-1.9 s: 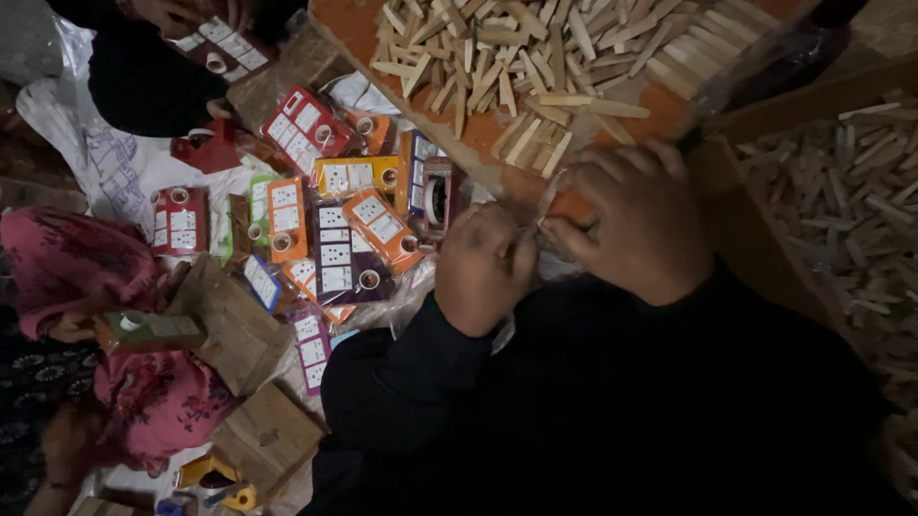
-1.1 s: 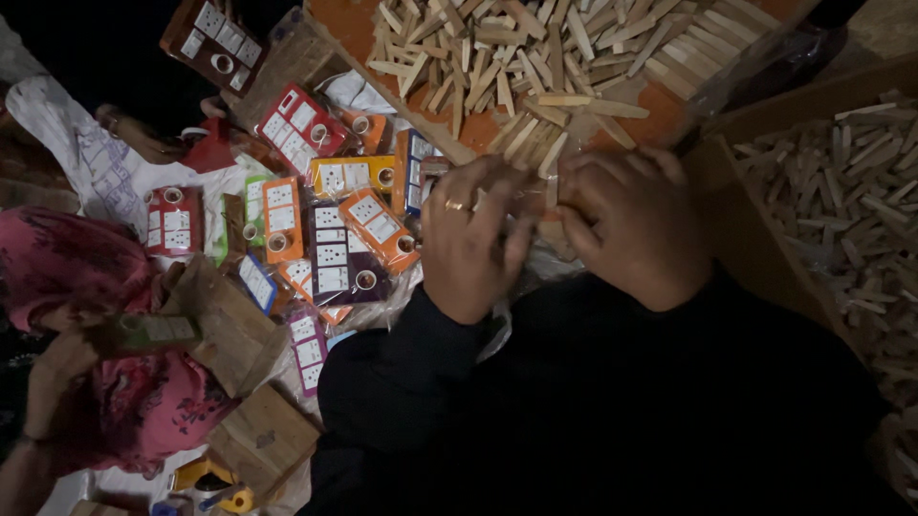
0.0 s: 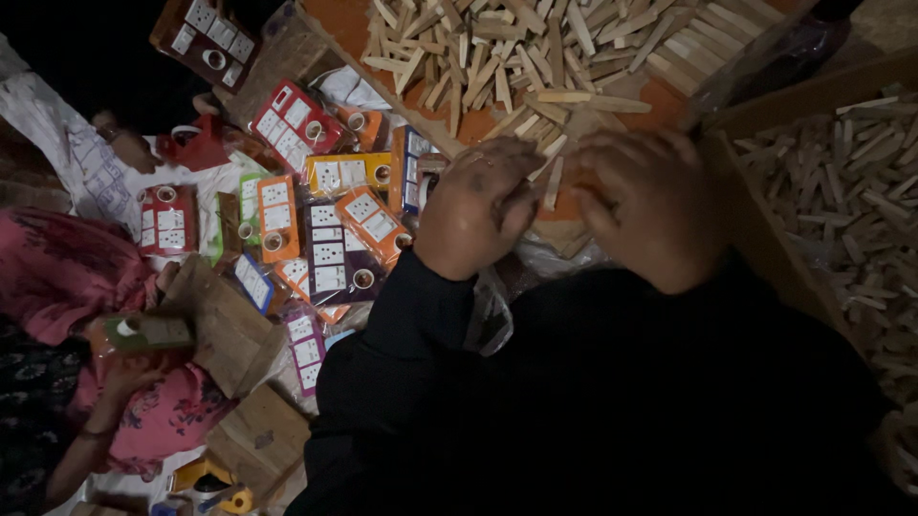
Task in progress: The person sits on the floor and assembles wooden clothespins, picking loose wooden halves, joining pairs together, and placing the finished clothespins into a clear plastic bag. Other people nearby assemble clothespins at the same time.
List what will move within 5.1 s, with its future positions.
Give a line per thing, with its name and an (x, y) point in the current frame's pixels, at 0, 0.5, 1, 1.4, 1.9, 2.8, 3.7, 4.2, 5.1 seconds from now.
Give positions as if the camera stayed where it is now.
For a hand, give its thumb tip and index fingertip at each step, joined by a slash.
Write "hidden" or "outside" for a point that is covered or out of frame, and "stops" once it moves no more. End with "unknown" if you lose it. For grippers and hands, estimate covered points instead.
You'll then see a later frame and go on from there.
pale wooden stick: (554, 183) (555, 178) (546, 196) (545, 198) hidden hidden hidden (544, 197) (485, 228)
left hand: (535, 189)/(536, 161) (507, 208)/(485, 197) (508, 207)/(494, 210) (504, 212)/(485, 215) (519, 217)/(509, 195) (534, 231)/(535, 220) (525, 239)/(518, 218) (544, 205)/(526, 200) (475, 255)/(455, 255)
right hand: (572, 196)/(579, 166) (560, 194)/(570, 185) (553, 214)/(560, 188) (560, 196)/(562, 190) (557, 197)/(564, 187) (556, 224)/(532, 203) (555, 214)/(560, 188) (558, 188)/(561, 174) (542, 223)/(569, 183)

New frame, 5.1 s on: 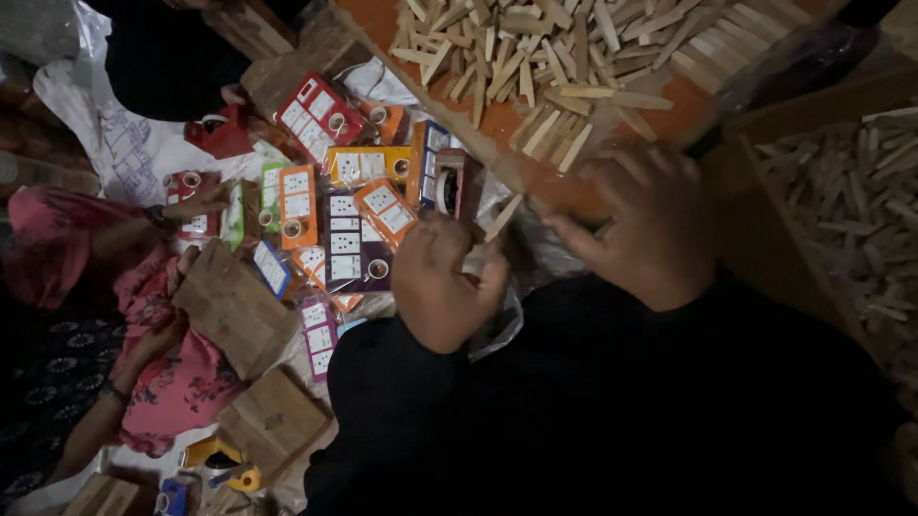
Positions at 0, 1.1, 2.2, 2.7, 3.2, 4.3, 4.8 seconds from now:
pale wooden stick: (502, 219) (562, 190) (577, 159) (577, 150) (576, 147) hidden hidden
pale wooden stick: hidden hidden hidden hidden hidden (503, 136) (496, 177)
left hand: (491, 245)/(472, 244) (552, 216)/(535, 210) (565, 182)/(556, 165) (552, 174)/(554, 159) (548, 175)/(550, 158) (477, 145)/(473, 138) (470, 197)/(468, 190)
right hand: (558, 217)/(588, 179) (591, 186)/(586, 169) (590, 187)/(594, 179) (589, 186)/(593, 181) (593, 187)/(586, 173) (583, 186)/(581, 182) (593, 186)/(594, 177)

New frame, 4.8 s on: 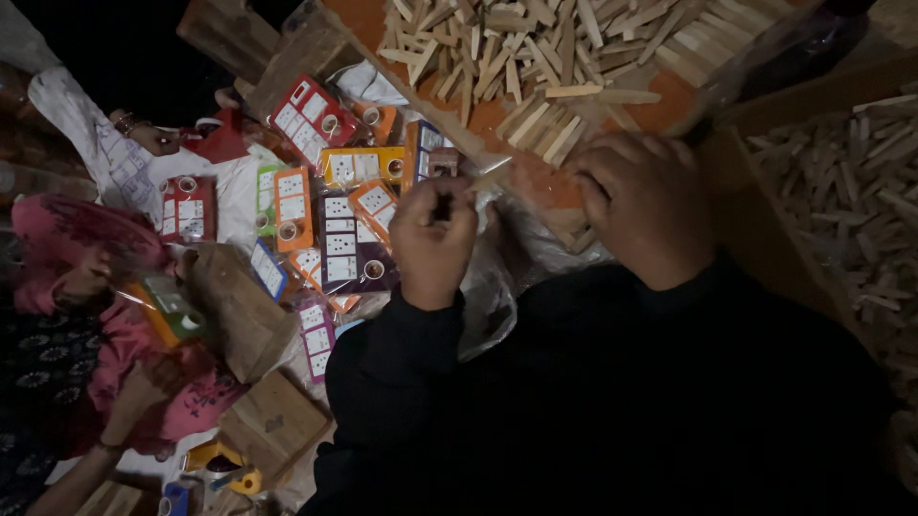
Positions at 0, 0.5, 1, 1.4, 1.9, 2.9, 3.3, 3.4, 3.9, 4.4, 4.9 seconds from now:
pale wooden stick: (488, 175) (476, 196) (468, 187) (522, 200) (534, 199) (552, 190) (467, 198) (471, 202) (490, 204) (506, 207) (534, 215)
left hand: (461, 196)/(460, 189) (445, 203)/(450, 205) (459, 205)/(454, 207) (498, 214)/(494, 216) (511, 217)/(505, 210) (531, 217)/(522, 213) (453, 227)/(447, 220) (456, 233)/(453, 224) (475, 236)/(464, 230) (490, 239)/(485, 230) (531, 220)/(521, 209)
right hand: (584, 182)/(584, 173) (585, 180)/(581, 172) (587, 177)/(582, 169) (584, 179)/(580, 162) (587, 179)/(582, 175) (584, 187)/(583, 177) (521, 216)/(566, 173) (521, 219)/(560, 178) (558, 192)/(565, 188) (564, 191)/(572, 187) (549, 194)/(561, 187)

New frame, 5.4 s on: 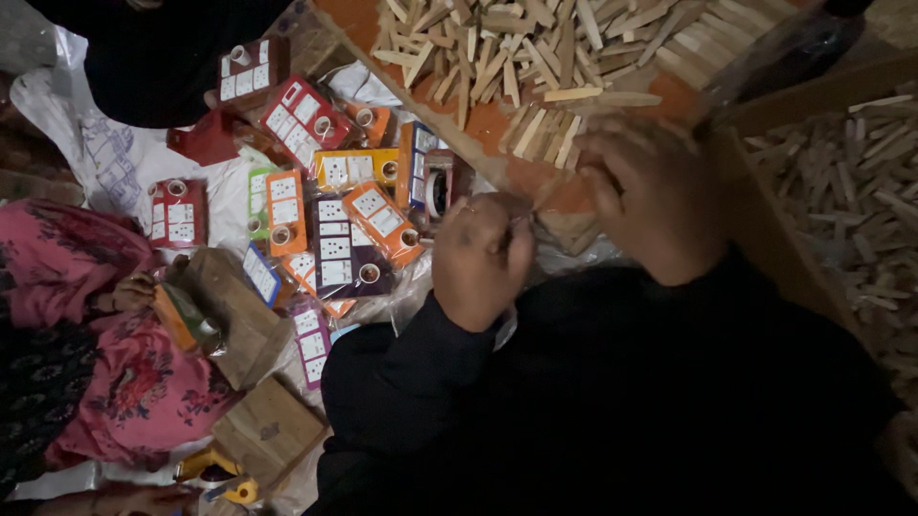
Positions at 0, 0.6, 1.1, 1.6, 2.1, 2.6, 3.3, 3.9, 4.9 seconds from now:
left hand: (523, 220)/(510, 216) (531, 216)/(517, 213) (535, 219)/(522, 213) (530, 221)/(514, 222) (523, 220)/(508, 220) (535, 221)/(518, 219) (531, 220)/(515, 209) (531, 223)/(512, 228) (535, 212)/(548, 175)
right hand: (589, 170)/(586, 149) (577, 179)/(583, 168) (575, 186)/(583, 179) (573, 186)/(570, 156) (572, 185)/(572, 169) (570, 186)/(572, 164) (573, 181)/(577, 169) (572, 185)/(578, 166) (571, 185)/(579, 157)

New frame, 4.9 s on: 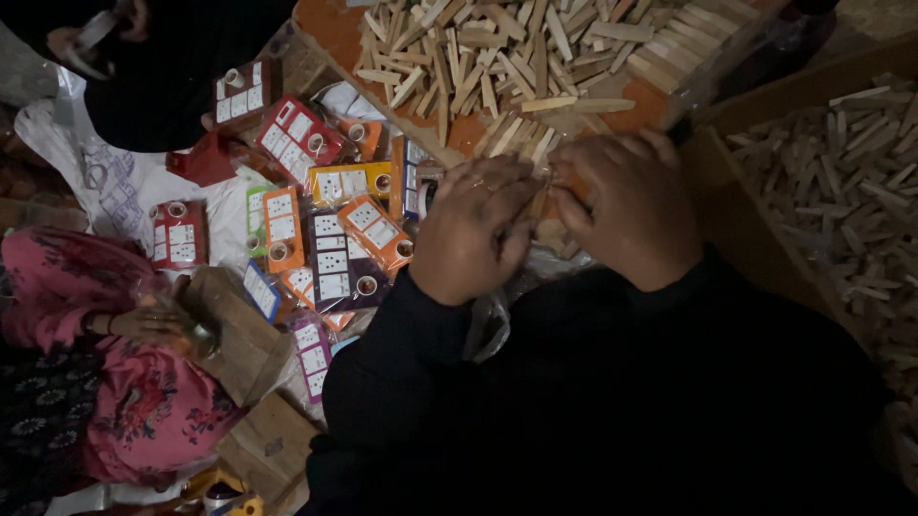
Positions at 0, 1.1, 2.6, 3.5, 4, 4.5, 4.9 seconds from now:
long tapered wooden stick: (604, 105) (604, 105) (594, 112) (452, 218) (479, 206) (527, 208) (527, 203)
left hand: (521, 219)/(532, 182) (545, 184)/(538, 168) (493, 242)/(507, 197) (437, 232)/(427, 227) (474, 224)/(459, 220) (511, 227)/(506, 215) (517, 219)/(501, 220)
right hand: (557, 190)/(563, 162) (559, 193)/(578, 146) (585, 159)/(592, 145) (568, 185)/(561, 182) (569, 174)/(566, 162) (568, 174)/(565, 162) (568, 178)/(571, 170)

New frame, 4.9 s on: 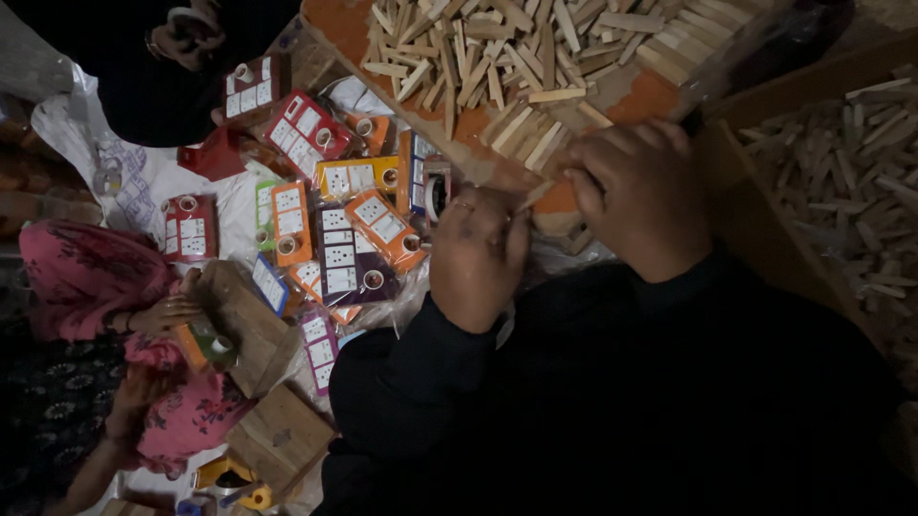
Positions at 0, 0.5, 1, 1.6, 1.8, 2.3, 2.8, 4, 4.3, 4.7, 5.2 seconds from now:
long tapered wooden stick: (534, 196) (533, 195) (539, 211) (464, 211) (481, 204) (527, 203) (540, 194) (557, 189) (560, 180) stops
left hand: (524, 213)/(508, 214) (522, 214)/(509, 210) (519, 223)/(517, 208) (445, 230)/(442, 227) (469, 217)/(462, 212) (504, 220)/(507, 201) (516, 210)/(513, 203) (533, 214)/(537, 194) (543, 210)/(539, 196) (544, 214)/(543, 195) (545, 211)/(549, 185)
right hand: (575, 172)/(578, 164) (577, 175)/(575, 165) (578, 175)/(576, 167) (576, 171)/(578, 165) (579, 170)/(580, 167) (575, 173)/(577, 168) (575, 176)/(576, 168) (581, 191)/(592, 182) (570, 201)/(584, 185) (559, 225)/(589, 187) (568, 226)/(583, 208)

